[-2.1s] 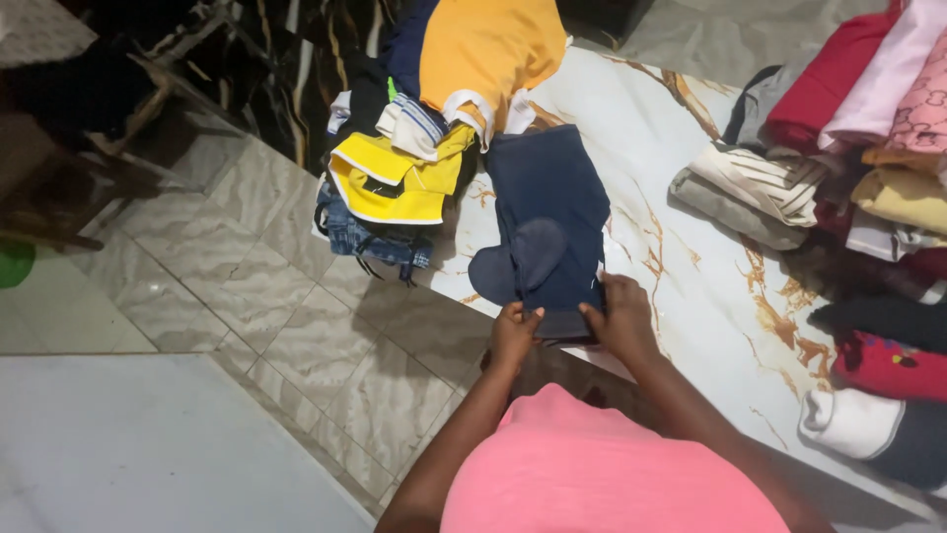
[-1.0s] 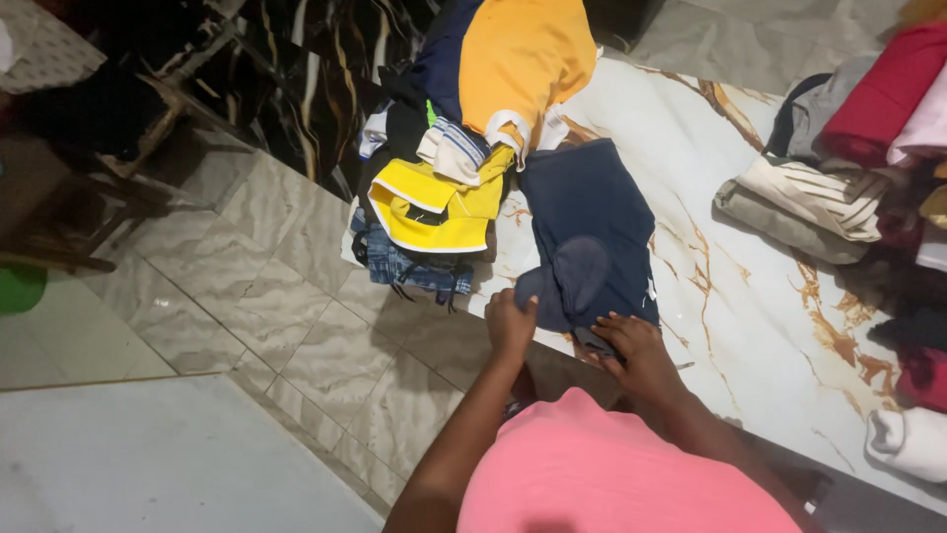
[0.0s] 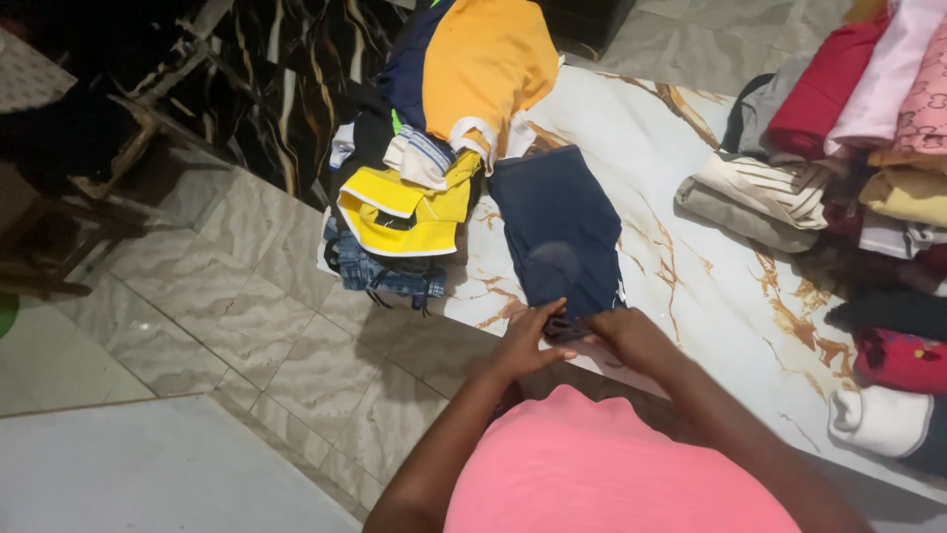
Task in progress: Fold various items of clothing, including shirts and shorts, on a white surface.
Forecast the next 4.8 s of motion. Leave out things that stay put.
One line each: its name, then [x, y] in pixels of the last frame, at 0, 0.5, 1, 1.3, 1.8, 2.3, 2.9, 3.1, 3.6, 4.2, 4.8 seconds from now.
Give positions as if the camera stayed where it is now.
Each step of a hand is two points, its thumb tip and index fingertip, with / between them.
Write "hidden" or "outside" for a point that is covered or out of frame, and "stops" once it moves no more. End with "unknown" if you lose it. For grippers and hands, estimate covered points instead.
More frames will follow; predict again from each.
navy blue shorts: [559, 237] [558, 244] [552, 239] [556, 244] [549, 244] [563, 235] [551, 253] [547, 246] [546, 244] [541, 254] [542, 256]
left hand: [572, 352]/[563, 298] [561, 321]/[549, 303] [555, 324]/[542, 298] [551, 328]/[543, 303] [543, 290]/[530, 283] [553, 309]/[542, 286] [540, 288]/[530, 271] [539, 276]/[527, 262] [533, 277]/[523, 265] [537, 268]/[519, 253] [527, 256]/[514, 244]
right hand: [592, 336]/[585, 322] [571, 309]/[576, 300] [575, 322]/[563, 303] [572, 312]/[565, 301] [574, 295]/[574, 282] [582, 309]/[566, 286] [561, 278]/[571, 273] [565, 274]/[573, 265] [565, 307]/[561, 270] [557, 266]/[576, 263] [540, 291]/[554, 246]

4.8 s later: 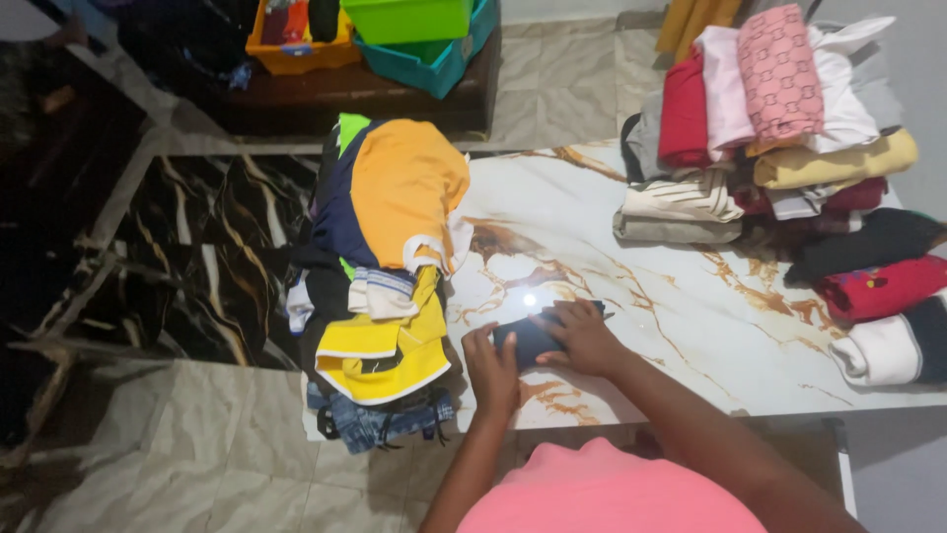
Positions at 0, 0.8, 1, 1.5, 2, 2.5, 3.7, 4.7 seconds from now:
navy blue shorts: [536, 336] [568, 326] [624, 291] [692, 185] [683, 180] [687, 184] [673, 192] [673, 192]
orange shirt with white trim: [407, 192] [407, 192] [407, 192] [407, 192] [407, 192] [407, 192] [407, 192] [524, 307]
left hand: [514, 336]/[496, 329] [576, 324]/[541, 305] [628, 291]/[605, 259] [666, 168]/[657, 155] [647, 167]/[631, 158] [650, 170]/[625, 160] [394, 337]/[378, 322] [493, 334]/[469, 293]
right hand: [538, 363]/[533, 316] [581, 323]/[577, 313] [655, 286]/[644, 282] [722, 199]/[707, 199] [726, 170]/[699, 193] [717, 202]/[712, 212] [434, 320]/[432, 307] [494, 301]/[491, 283]

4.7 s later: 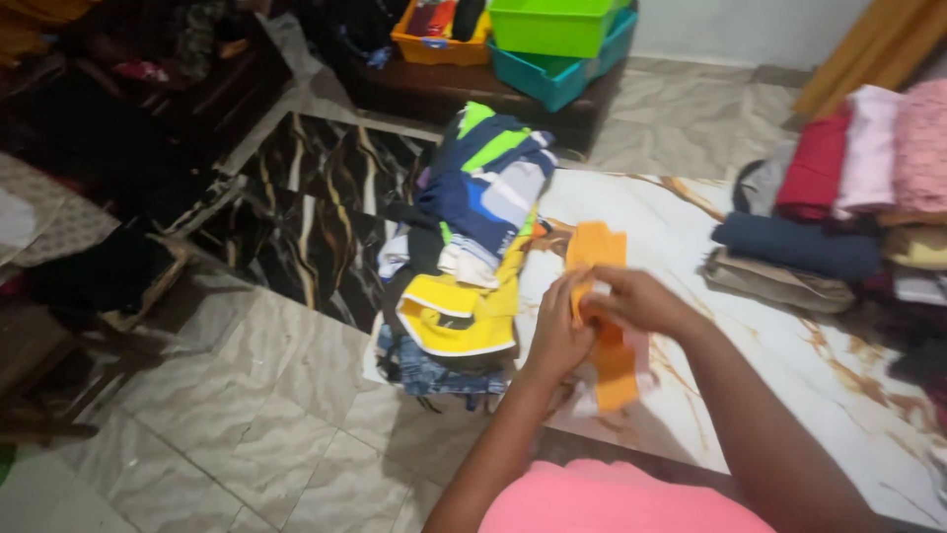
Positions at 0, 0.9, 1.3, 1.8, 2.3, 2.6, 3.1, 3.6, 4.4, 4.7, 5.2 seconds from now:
orange shirt with white trim: [607, 314] [689, 291] [645, 216] [623, 273] [623, 297] [616, 295] [604, 294] [583, 313] [764, 270] [716, 322] [686, 366]
left hand: [589, 320]/[579, 276] [601, 281]/[606, 266] [580, 187]/[580, 182] [575, 367]/[581, 346] [579, 383]/[596, 366] [677, 395]/[677, 353] [647, 364]/[633, 343] [586, 391]/[584, 376] [633, 212]/[640, 194] [589, 325]/[599, 307] [575, 382]/[582, 376]
right hand: [592, 292]/[592, 277] [859, 247]/[854, 244] [805, 116]/[804, 122] [750, 342]/[736, 320] [756, 354]/[745, 332] [696, 347]/[719, 318] [684, 316]/[677, 316] [646, 292]/[651, 303] outside [892, 387]/[882, 376] [838, 451]/[845, 455]

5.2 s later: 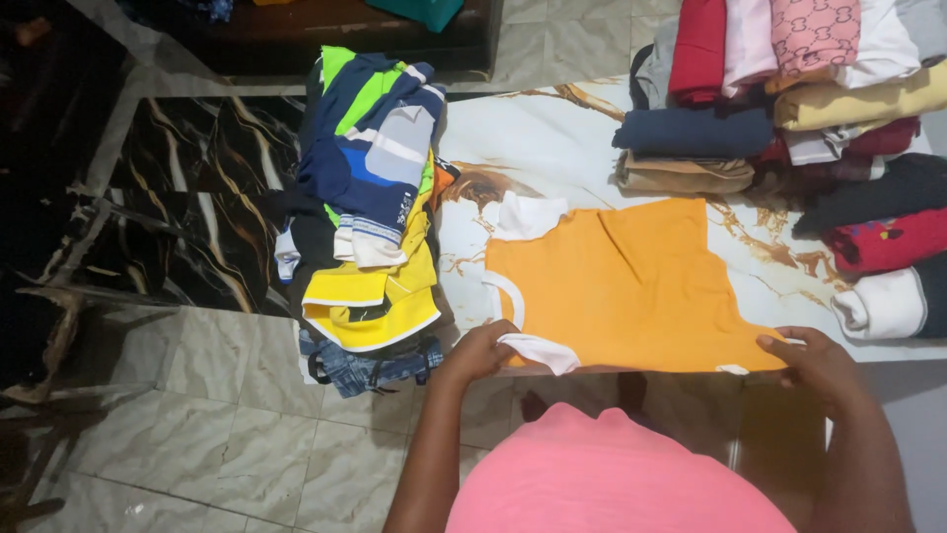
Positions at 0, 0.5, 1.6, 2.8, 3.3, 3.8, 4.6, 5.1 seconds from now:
orange shirt with white trim: [621, 290] [623, 267] [616, 247] [594, 250] [602, 218] [573, 225] [661, 196] [638, 267]
left hand: [509, 348]/[515, 339] [494, 274]/[485, 260] [490, 215]/[487, 219] [482, 225]/[480, 220] [514, 185]/[509, 174] [554, 167]/[538, 153] [520, 190]/[513, 171] [526, 265]/[507, 254]
right hand: [764, 339]/[773, 337] [755, 229]/[746, 231] [732, 217]/[728, 212] [731, 239]/[727, 233] [831, 187]/[834, 179] [597, 291]/[609, 239] [800, 188]/[794, 172] [745, 260]/[750, 244]

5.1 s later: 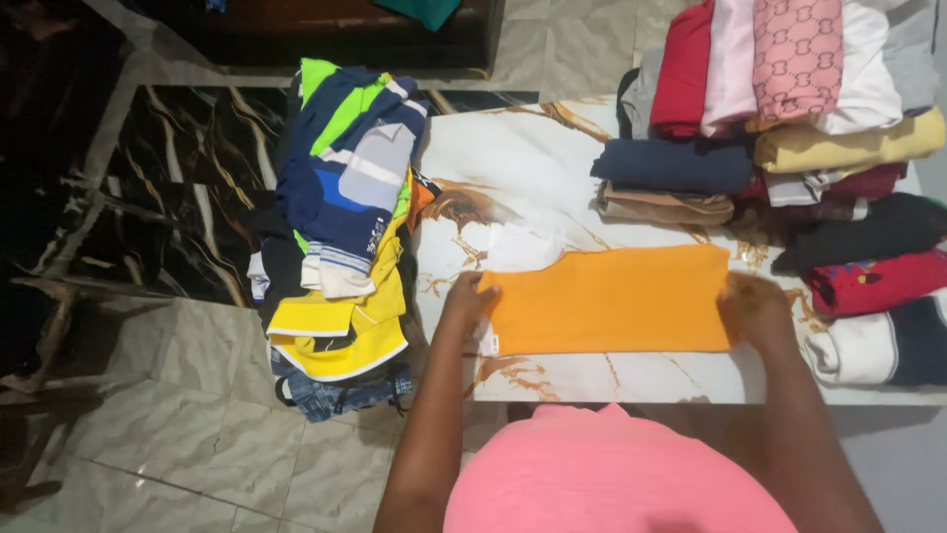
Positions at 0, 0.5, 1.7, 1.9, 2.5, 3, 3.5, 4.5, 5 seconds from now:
orange shirt with white trim: [610, 301] [616, 298] [585, 303] [587, 306] [593, 312] [576, 309] [573, 312] [523, 321] [525, 328]
left hand: [499, 290]/[482, 276] [519, 255]/[498, 244] [536, 346]/[545, 319] [537, 346]/[546, 321] [541, 355]/[550, 334] [536, 364]/[547, 337] [529, 348]/[538, 326] [502, 333]/[499, 314] [528, 329]/[512, 313]
right hand: [715, 303]/[722, 286] [700, 277]/[731, 267] [622, 298]/[631, 276] [647, 299]/[670, 281] [655, 287]/[671, 283] [603, 300]/[616, 289] [590, 317]/[600, 285] [523, 339]/[532, 311] [536, 348]/[545, 320]

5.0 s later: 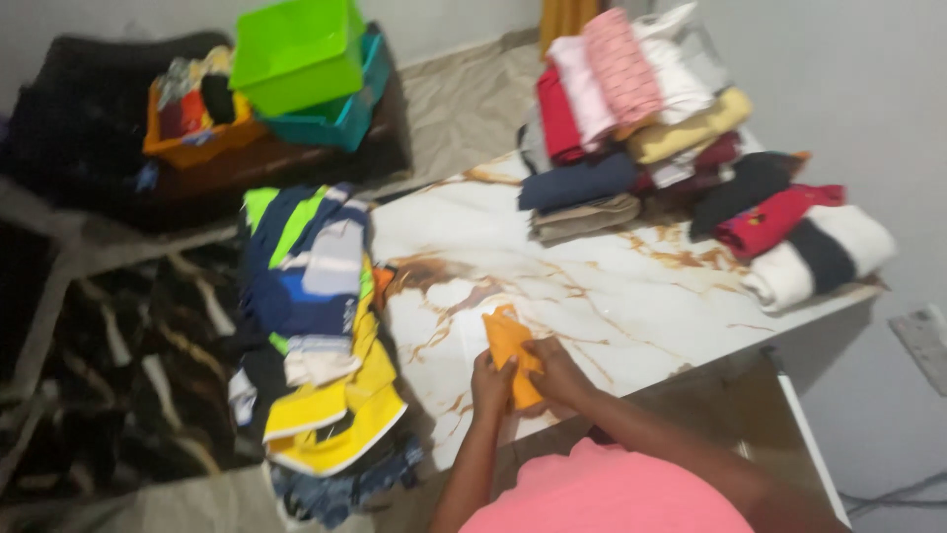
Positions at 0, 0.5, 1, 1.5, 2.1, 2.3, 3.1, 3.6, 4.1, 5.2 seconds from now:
orange shirt with white trim: [512, 355] [597, 318] [737, 205] [756, 207] stops
navy, blue and grey long-sleeved shirt: [311, 281] [311, 281] [311, 281] [311, 281] [311, 281] [311, 281] [282, 271] [384, 226] [483, 269] [499, 273]
left hand: [515, 357]/[496, 349] [602, 303]/[597, 288] [675, 250]/[661, 233] [621, 259]/[607, 251] [448, 321]/[431, 311] [364, 344]/[339, 335] [319, 381]/[287, 370] [329, 372]/[294, 361] [505, 322]/[487, 316] [526, 330]/[508, 328]
right hand: [529, 371]/[528, 342] [630, 291]/[618, 285] [790, 171]/[782, 166] [713, 197]/[716, 177] [523, 303]/[509, 293] [458, 332]/[443, 322] [312, 311]/[318, 290] [436, 204]/[434, 201] [570, 295]/[568, 297] [542, 299]/[530, 277]

